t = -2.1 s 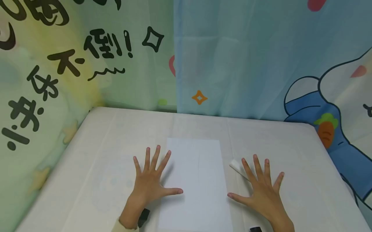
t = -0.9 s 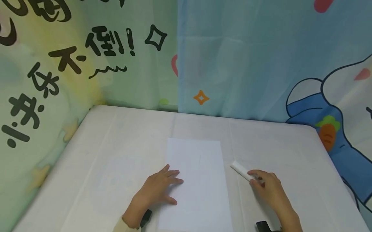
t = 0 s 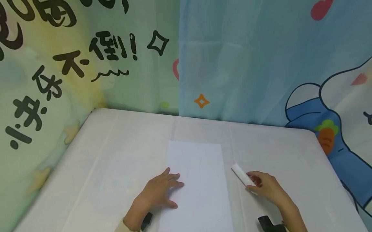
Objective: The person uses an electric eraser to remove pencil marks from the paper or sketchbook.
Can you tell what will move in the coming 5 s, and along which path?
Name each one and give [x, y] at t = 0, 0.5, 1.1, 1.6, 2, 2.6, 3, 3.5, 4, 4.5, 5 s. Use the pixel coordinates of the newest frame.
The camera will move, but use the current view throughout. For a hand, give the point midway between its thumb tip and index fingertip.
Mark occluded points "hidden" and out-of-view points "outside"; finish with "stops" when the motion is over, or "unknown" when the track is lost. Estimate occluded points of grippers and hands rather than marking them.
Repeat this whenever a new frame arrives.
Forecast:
white electric eraser: [243, 175] [241, 173] [250, 157] [239, 158] [232, 155] [224, 150] [219, 150] [218, 150] stops
right hand: [255, 176] [251, 173] [252, 157] [241, 156] [235, 153] [228, 148] [225, 148] [223, 149] stops

